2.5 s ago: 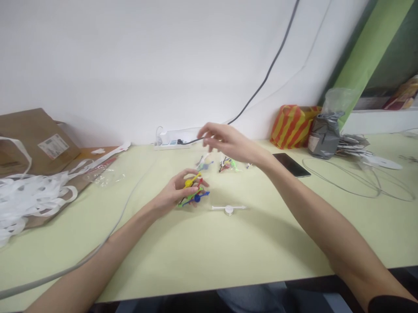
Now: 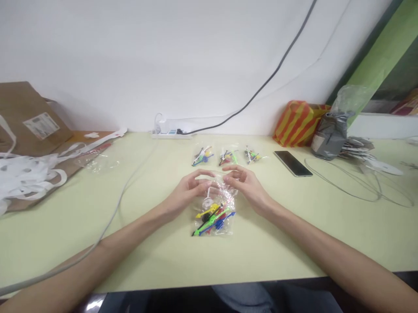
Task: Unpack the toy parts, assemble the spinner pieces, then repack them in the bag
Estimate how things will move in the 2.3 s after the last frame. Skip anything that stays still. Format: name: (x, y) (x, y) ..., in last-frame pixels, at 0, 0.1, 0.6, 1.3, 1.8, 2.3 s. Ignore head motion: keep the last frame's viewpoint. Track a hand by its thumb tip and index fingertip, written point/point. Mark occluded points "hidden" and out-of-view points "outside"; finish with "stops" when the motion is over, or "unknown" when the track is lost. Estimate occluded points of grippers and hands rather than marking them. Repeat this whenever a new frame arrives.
clear plastic bag of colorful toy parts: (214, 211) (210, 211) (204, 212) (203, 212) (198, 205) (165, 174)
white plastic spinner piece: (207, 202) (202, 202) (197, 202) (197, 202) (190, 195) (159, 169)
left hand: (212, 183)/(215, 177) (209, 181)/(211, 175) (208, 181)/(192, 183) (211, 184)/(209, 179) (205, 177)/(202, 177) (164, 159)/(154, 151)
right hand: (223, 177)/(222, 173) (221, 177)/(222, 184) (225, 177)/(221, 189) (214, 184)/(218, 192) (216, 179)/(219, 187) (218, 183)/(220, 190)

